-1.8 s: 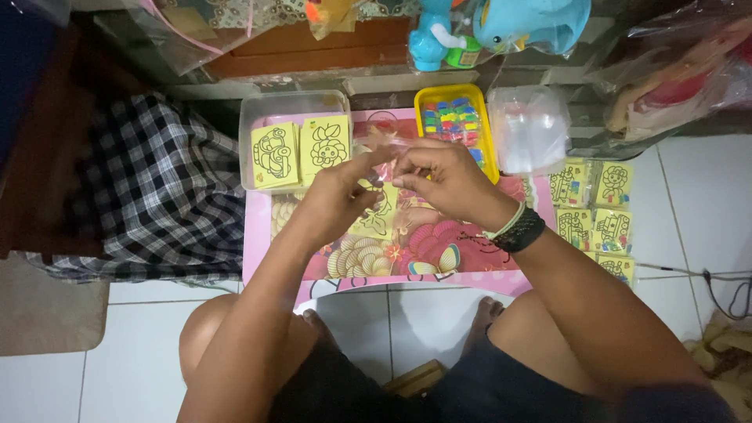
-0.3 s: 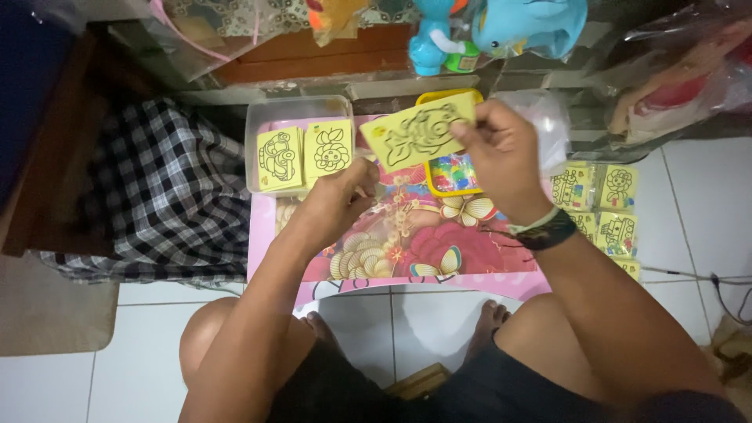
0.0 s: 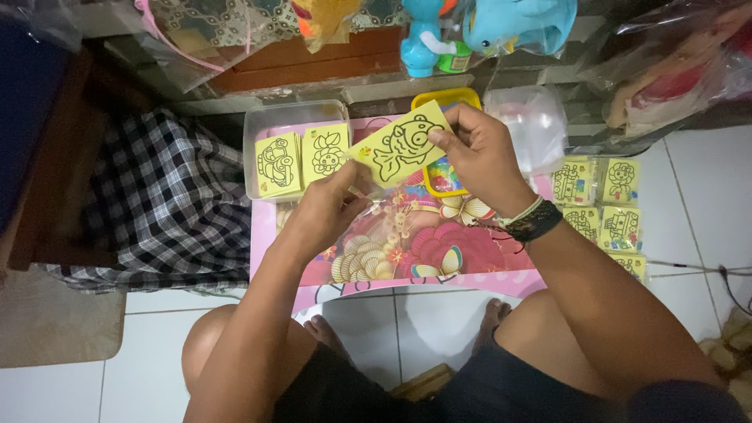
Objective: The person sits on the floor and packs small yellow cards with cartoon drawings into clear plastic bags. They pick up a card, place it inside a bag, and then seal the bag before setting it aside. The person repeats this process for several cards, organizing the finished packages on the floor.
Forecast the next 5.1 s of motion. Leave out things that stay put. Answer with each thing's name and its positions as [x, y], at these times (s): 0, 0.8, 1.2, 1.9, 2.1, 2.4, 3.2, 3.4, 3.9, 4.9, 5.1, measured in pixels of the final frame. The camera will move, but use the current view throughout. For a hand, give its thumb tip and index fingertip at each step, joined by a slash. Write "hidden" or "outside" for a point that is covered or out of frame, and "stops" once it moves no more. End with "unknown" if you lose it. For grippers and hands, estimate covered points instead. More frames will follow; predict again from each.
yellow card with fish drawing: [402, 145] [385, 173] [375, 192] [361, 212] [363, 210] [370, 211] [377, 201] [372, 204] [353, 206] [361, 201] [378, 201]
clear plastic bag: [374, 202] [369, 204] [370, 199] [363, 197] [365, 195] [371, 197] [378, 186] [374, 187] [354, 192] [363, 186] [379, 186]
left hand: [365, 203]/[368, 183] [366, 203]/[366, 168] [370, 197]/[369, 167] [364, 189]/[357, 160] [363, 189]/[343, 138] [373, 198]/[380, 142] [371, 185]/[376, 155] [368, 190]/[370, 162] [347, 192]/[347, 162] [357, 185]/[357, 154] [379, 182]/[378, 153]
right hand: [433, 131]/[435, 135] [411, 158]/[410, 159] [393, 167]/[385, 163] [374, 185]/[370, 176] [386, 179]/[387, 176] [392, 181]/[393, 178] [459, 139]/[456, 130] [453, 130]/[447, 120] [448, 129]/[445, 132] [465, 101]/[462, 98] [480, 91]/[481, 83]

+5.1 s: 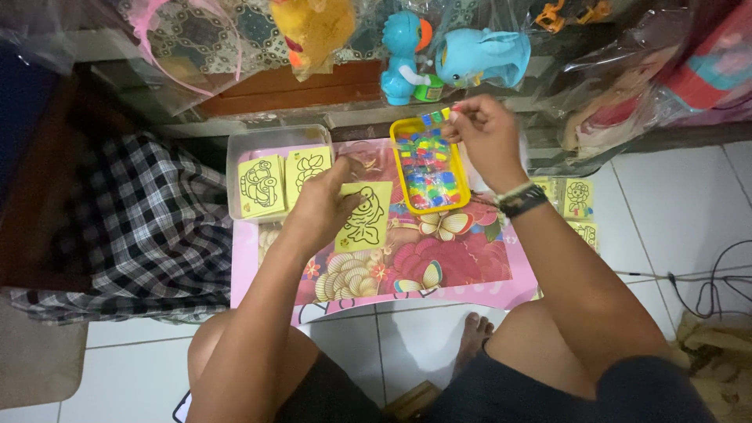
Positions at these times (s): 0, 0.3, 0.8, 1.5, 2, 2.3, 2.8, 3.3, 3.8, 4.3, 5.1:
yellow card with fish drawing: [363, 216] [380, 227] [385, 229] [378, 226] [370, 223] [376, 221] [338, 194] [316, 195] [314, 198] [322, 199] [331, 196]
clear plastic bag: [363, 202] [381, 214] [387, 216] [379, 215] [372, 214] [376, 213] [333, 187] [313, 187] [310, 190] [318, 192] [328, 188]
strip of colorful paint pods: [436, 118] [421, 160] [407, 194] [391, 211] [386, 214] [387, 213] [346, 209] [322, 209] [318, 214] [329, 213] [339, 210]
small thin wooden stick: hidden hidden hidden hidden hidden hidden hidden hidden hidden [361, 152] [378, 123]
left hand: [363, 199]/[362, 171] [382, 212]/[387, 187] [387, 217]/[389, 195] [380, 213]/[377, 195] [370, 209]/[371, 189] [364, 204]/[364, 189] [319, 193]/[321, 188] [294, 191]/[300, 186] [291, 194]/[297, 188] [302, 192]/[305, 186] [311, 189]/[315, 184]
right hand: [452, 117]/[453, 110] [433, 153]/[431, 144] [412, 181]/[410, 182] [396, 196]/[393, 187] [391, 196]/[394, 193] [387, 187]/[390, 189] [398, 146]/[395, 138] [358, 155]/[358, 157] [356, 160]/[356, 162] [362, 144]/[361, 142] [380, 125]/[375, 112]

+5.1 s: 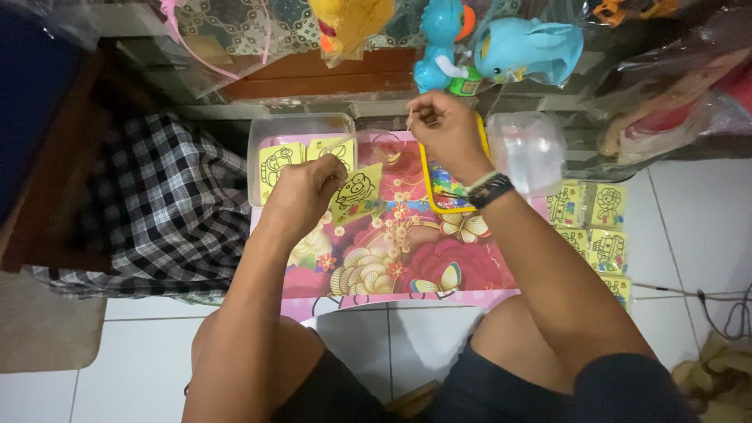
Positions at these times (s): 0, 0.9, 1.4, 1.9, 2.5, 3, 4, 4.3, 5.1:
yellow card with fish drawing: [356, 193] [412, 218] [408, 217] [404, 212] [411, 194] [400, 199] [398, 190] stops
clear plastic bag: [354, 184] [414, 209] [409, 206] [405, 204] [410, 180] [400, 184] [398, 176] [395, 173] [395, 185]
strip of colorful paint pods: [363, 208] [417, 232] [413, 231] [409, 227] [417, 213] [403, 221] [402, 213] [398, 211] [399, 206]
small thin wooden stick: [410, 119] [432, 177] [426, 184] hidden hidden hidden hidden hidden hidden
left hand: [336, 184]/[340, 179] [399, 208]/[403, 203] [393, 205]/[398, 201] [389, 200]/[392, 196] [396, 174]/[388, 138] [380, 164]/[387, 162] [390, 170]/[403, 144] [381, 169]/[388, 143] [382, 180]/[383, 161]
right hand: [411, 120]/[407, 106] [433, 190]/[435, 185] [428, 188]/[431, 188] [423, 195]/[427, 190] [431, 158]/[429, 150] [427, 164]/[423, 160] [435, 155]/[438, 133] [422, 169]/[424, 142] [426, 169]/[424, 155]

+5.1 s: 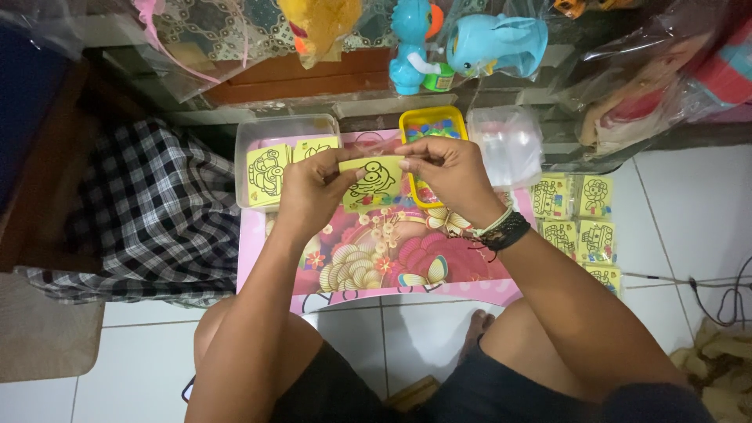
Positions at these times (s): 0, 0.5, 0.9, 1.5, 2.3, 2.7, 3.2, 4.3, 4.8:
yellow card with fish drawing: [372, 183] [373, 181] [372, 182] [374, 184] [371, 162] [402, 152] [526, 148] [605, 241] [583, 249]
clear plastic bag: [372, 180] [373, 180] [372, 182] [374, 184] [372, 162] [405, 153] [528, 149] [606, 242] [584, 250]
strip of colorful paint pods: [377, 200] [378, 194] [377, 198] [379, 205] [383, 186] [418, 178] [531, 179] [604, 260] [583, 267]
left hand: [360, 176]/[361, 157] [362, 175]/[362, 168] [356, 167]/[347, 169] [354, 171]/[353, 169] [347, 159]/[343, 158] [373, 155]/[367, 147] [402, 153]/[403, 147] unknown
right hand: [402, 163]/[399, 150] [404, 165]/[401, 161] [400, 159]/[402, 156] [407, 155]/[409, 154] [400, 160]/[404, 153] [431, 151]/[436, 146] [550, 154]/[559, 155] [626, 248]/[624, 248] [602, 255]/[602, 254]

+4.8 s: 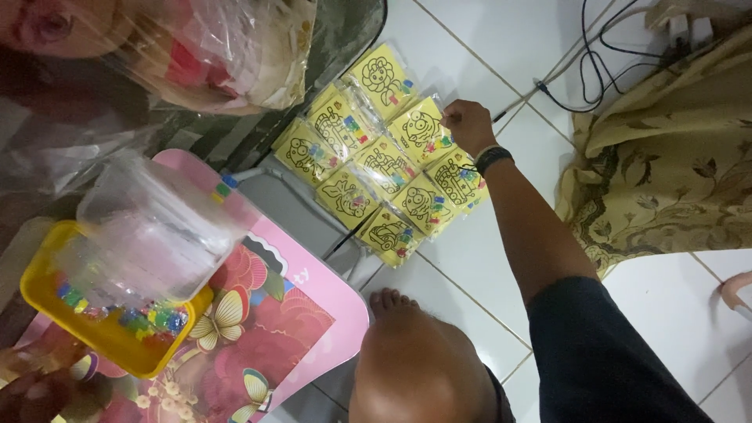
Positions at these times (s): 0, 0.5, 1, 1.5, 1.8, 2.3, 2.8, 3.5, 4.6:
strip of colorful paint pods: [438, 145] [434, 143] hidden hidden hidden hidden hidden hidden [414, 178]
clear plastic bag: hidden hidden hidden hidden hidden hidden [156, 242] [154, 234] outside
right hand: [445, 118]/[445, 115] [442, 115]/[446, 107] [395, 135]/[393, 137] [139, 241]/[157, 240] [201, 221]/[213, 214] [166, 217]/[165, 203] [138, 240]/[142, 225] [146, 231]/[151, 230] outside

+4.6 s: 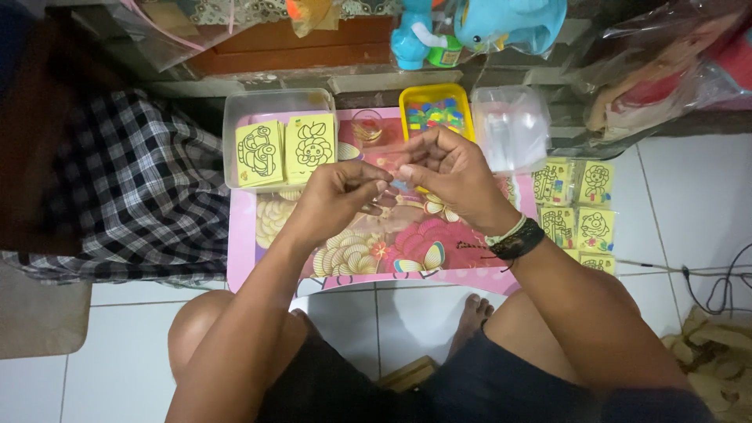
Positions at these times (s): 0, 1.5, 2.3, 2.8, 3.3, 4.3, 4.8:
clear plastic bag: [394, 188] [339, 225] [350, 215] [336, 232] [278, 229] [323, 201] [400, 207]
yellow card with flower drawing: [311, 146] [311, 146] [311, 146] [311, 146] [311, 146] [385, 98] [439, 140]
left hand: [387, 186]/[392, 178] [335, 206]/[333, 212] [347, 208]/[344, 176] [323, 220]/[335, 186] [270, 209]/[279, 195] [305, 193]/[318, 175] [392, 197]/[399, 178]
right hand: [402, 169]/[407, 155] [344, 228]/[329, 219] [365, 203]/[373, 201] [346, 218]/[353, 214] [322, 143]/[314, 125] [415, 83]/[417, 87] [468, 136]/[468, 130]

